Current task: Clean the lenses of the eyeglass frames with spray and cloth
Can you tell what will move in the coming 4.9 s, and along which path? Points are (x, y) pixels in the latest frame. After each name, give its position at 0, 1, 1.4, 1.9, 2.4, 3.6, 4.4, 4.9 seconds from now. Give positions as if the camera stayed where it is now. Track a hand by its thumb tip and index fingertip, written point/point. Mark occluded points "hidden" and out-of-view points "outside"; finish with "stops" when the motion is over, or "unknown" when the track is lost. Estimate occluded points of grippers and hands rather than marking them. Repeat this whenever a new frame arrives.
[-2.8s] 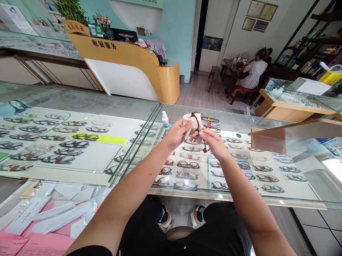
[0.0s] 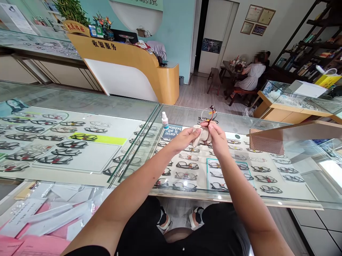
tortoiseshell round eyeglasses: (207, 124) (206, 125) (205, 125) (207, 126) (206, 125) (206, 126) (214, 123) (208, 126)
beige cleaning cloth: (200, 135) (199, 135) (197, 137) (196, 135) (199, 136) (198, 135) (197, 132) (198, 160)
left hand: (202, 129)/(198, 137) (201, 128)/(204, 134) (203, 130)/(204, 129) (205, 135)/(206, 134) (201, 128)/(205, 134) (202, 129)/(204, 138) (199, 125)/(199, 130) (203, 167)/(201, 160)
right hand: (209, 125)/(201, 128) (205, 126)/(198, 128) (203, 128)/(198, 132) (208, 125)/(200, 126) (206, 127)/(198, 128) (206, 127)/(199, 128) (216, 122)/(209, 121) (215, 124)/(204, 128)

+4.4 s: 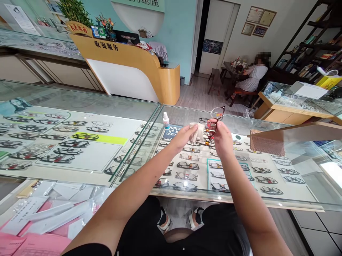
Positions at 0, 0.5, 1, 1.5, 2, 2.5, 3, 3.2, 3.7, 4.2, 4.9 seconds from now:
tortoiseshell round eyeglasses: (215, 123) (209, 126) (216, 125) (210, 135) (208, 136) (209, 135) (199, 113) (208, 82) (213, 76) (211, 77) (210, 81)
beige cleaning cloth: (198, 132) (198, 160) (194, 159) stops
left hand: (200, 125)/(200, 130) (204, 167)/(202, 160) (201, 132)/(198, 129) (206, 139)/(200, 119) (206, 145)/(203, 126) (205, 139)/(200, 123) (195, 115)/(186, 101) (200, 92)/(184, 68) (206, 87)/(187, 59) (207, 87)/(186, 60) (205, 88)/(186, 67)
right hand: (217, 122)/(210, 122) (216, 125)/(206, 128) (225, 123)/(213, 128) (225, 127)/(211, 139) (225, 127)/(211, 142) (227, 123)/(209, 139) (210, 122)/(216, 111) (219, 100)/(229, 87) (223, 92)/(239, 69) (221, 94)/(233, 74) (221, 94)/(227, 80)

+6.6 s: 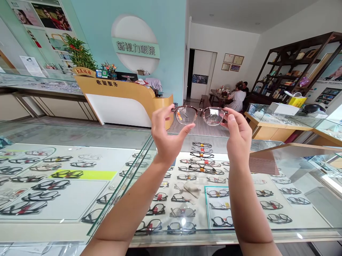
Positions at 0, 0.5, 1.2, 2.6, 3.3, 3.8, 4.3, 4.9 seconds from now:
tortoiseshell round eyeglasses: (200, 115) (200, 116) (201, 117) (200, 128) (203, 122) (199, 118) (203, 126) (207, 137)
left hand: (196, 125)/(174, 107) (195, 125)/(176, 106) (194, 125)/(178, 106) (201, 140)/(198, 114) (198, 127)/(191, 115) (204, 128)/(202, 128) (204, 127)/(202, 130) (204, 140)/(204, 143)
right hand: (229, 116)/(223, 108) (228, 116)/(218, 111) (229, 115)/(217, 110) (207, 135)/(205, 136) (208, 128)/(206, 128) (201, 129)/(200, 129) (205, 130)/(207, 133) (219, 148)/(219, 154)

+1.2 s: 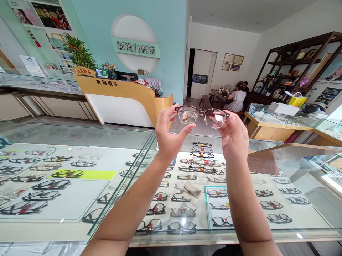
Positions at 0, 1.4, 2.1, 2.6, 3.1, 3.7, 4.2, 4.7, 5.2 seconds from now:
tortoiseshell round eyeglasses: (202, 117) (200, 128) (204, 122) (200, 118) (203, 126) (208, 137) (207, 156) (206, 173) (206, 175)
left hand: (195, 125)/(178, 105) (201, 140)/(198, 113) (199, 127)/(191, 115) (205, 128)/(203, 127) (204, 127)/(203, 130) (204, 139)/(204, 143) (206, 156)/(205, 159) (206, 171)/(205, 174) (204, 174)/(204, 177)
right hand: (230, 115)/(218, 109) (207, 134)/(206, 136) (208, 128)/(207, 128) (201, 129)/(200, 129) (205, 130)/(208, 133) (219, 148)/(219, 154) (225, 146)/(224, 153) stops

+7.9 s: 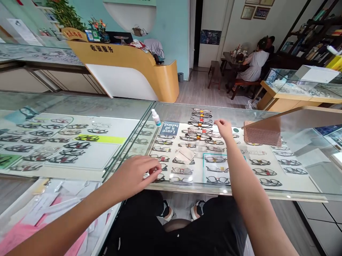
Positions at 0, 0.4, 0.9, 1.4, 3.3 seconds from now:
dark eyeglasses with yellow tag: (201, 112) (201, 112) (201, 112) (201, 112) (35, 200)
left hand: (160, 170)/(156, 175) (82, 209)/(83, 213) (86, 208)/(87, 213) (198, 113)/(198, 117) outside/(30, 176)
right hand: (214, 122)/(214, 126) (202, 137)/(202, 138) (203, 135)/(205, 135) (219, 122)/(221, 127) (220, 124)/(221, 130)

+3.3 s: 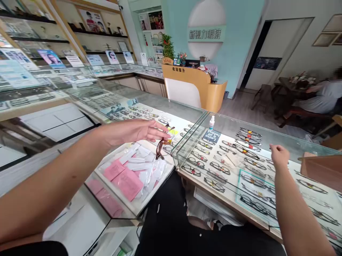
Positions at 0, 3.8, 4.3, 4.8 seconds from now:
dark eyeglasses with yellow tag: (163, 142) (179, 122) stops
left hand: (161, 121)/(168, 129) (179, 128)/(172, 124) unknown

